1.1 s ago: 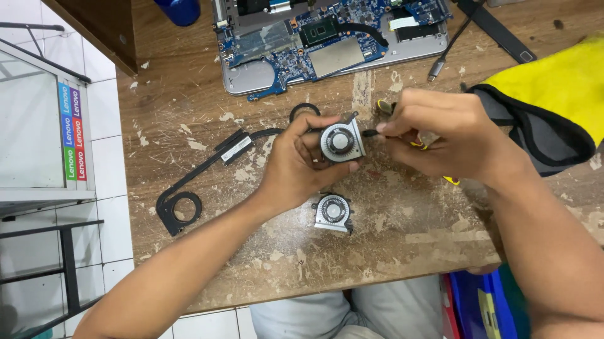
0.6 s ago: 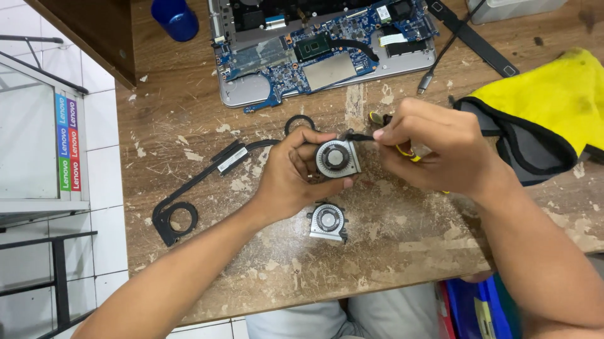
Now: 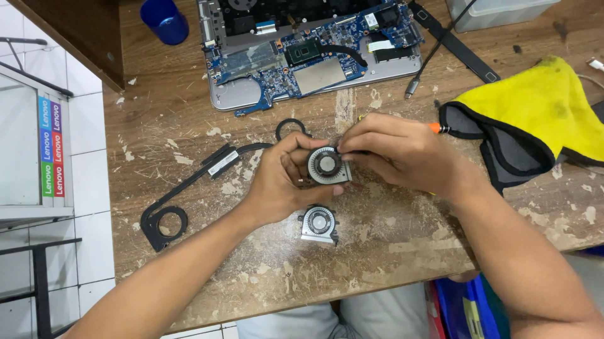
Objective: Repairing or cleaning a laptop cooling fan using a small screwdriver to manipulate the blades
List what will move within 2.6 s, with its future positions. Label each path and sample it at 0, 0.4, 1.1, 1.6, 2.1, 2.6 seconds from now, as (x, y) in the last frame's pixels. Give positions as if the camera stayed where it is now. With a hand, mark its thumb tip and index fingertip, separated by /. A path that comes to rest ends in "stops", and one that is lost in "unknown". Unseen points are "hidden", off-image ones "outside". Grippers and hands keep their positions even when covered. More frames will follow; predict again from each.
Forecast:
small black screwdriver with orange end: (387, 141) (375, 142) (375, 142) (366, 130) (374, 132) (377, 141)
right hand: (350, 158)/(345, 150) (348, 155)/(346, 147) (351, 153)/(347, 145) (356, 138)/(355, 132) (355, 139)/(354, 133) (348, 156)/(347, 149)

